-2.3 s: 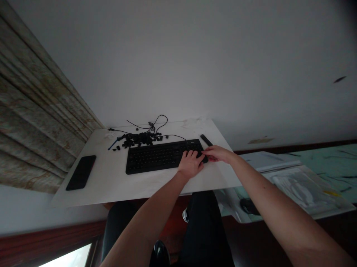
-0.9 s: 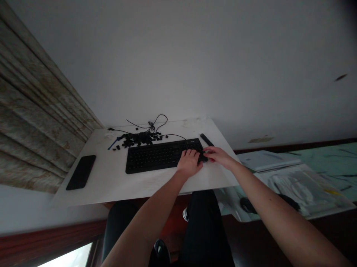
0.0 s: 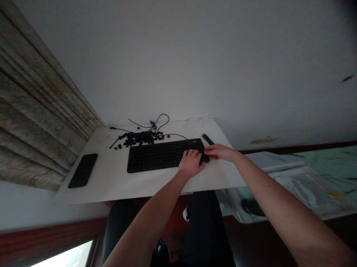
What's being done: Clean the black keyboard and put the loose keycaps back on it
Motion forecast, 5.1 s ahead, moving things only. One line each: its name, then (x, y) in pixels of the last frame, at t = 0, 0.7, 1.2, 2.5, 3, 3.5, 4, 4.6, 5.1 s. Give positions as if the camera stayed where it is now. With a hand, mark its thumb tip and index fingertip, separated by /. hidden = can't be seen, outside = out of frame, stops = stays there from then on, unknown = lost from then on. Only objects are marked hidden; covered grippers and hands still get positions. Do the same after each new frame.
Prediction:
black keycap: (205, 152) (205, 152) (204, 153) (208, 151) (212, 154) (210, 153) (207, 153) stops
left hand: (204, 163)/(201, 156) (204, 164)/(203, 159) (204, 166)/(207, 161) (202, 165)/(205, 163) stops
right hand: (203, 154)/(204, 154) (202, 155)/(205, 152) (204, 154)/(203, 153) (208, 154)/(207, 153) (211, 153)/(209, 151) (210, 155)/(207, 152) (206, 154)/(204, 152) stops

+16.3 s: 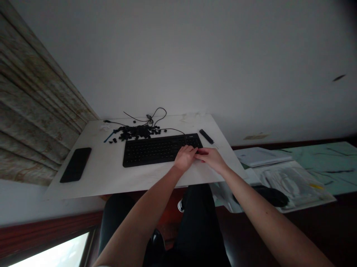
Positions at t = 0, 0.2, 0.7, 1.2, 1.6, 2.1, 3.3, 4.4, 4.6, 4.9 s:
black keycap: (199, 151) (199, 151) (198, 151) (202, 150) (205, 150) (206, 150) (202, 149) stops
right hand: (193, 156)/(194, 154) (195, 155)/(195, 154) (198, 153)/(196, 151) (203, 155)/(201, 148) (206, 154)/(204, 148) (207, 154)/(206, 148) (202, 154)/(200, 153) stops

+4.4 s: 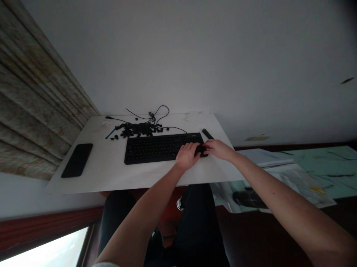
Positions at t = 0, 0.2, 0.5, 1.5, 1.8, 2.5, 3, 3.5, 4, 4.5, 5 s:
left hand: (199, 154)/(199, 145) (199, 154)/(199, 145) (199, 154)/(199, 146) (202, 156)/(204, 150) (202, 156)/(204, 150) (201, 156)/(205, 150) (200, 156)/(205, 150) (201, 156)/(205, 150) (199, 154)/(201, 150) stops

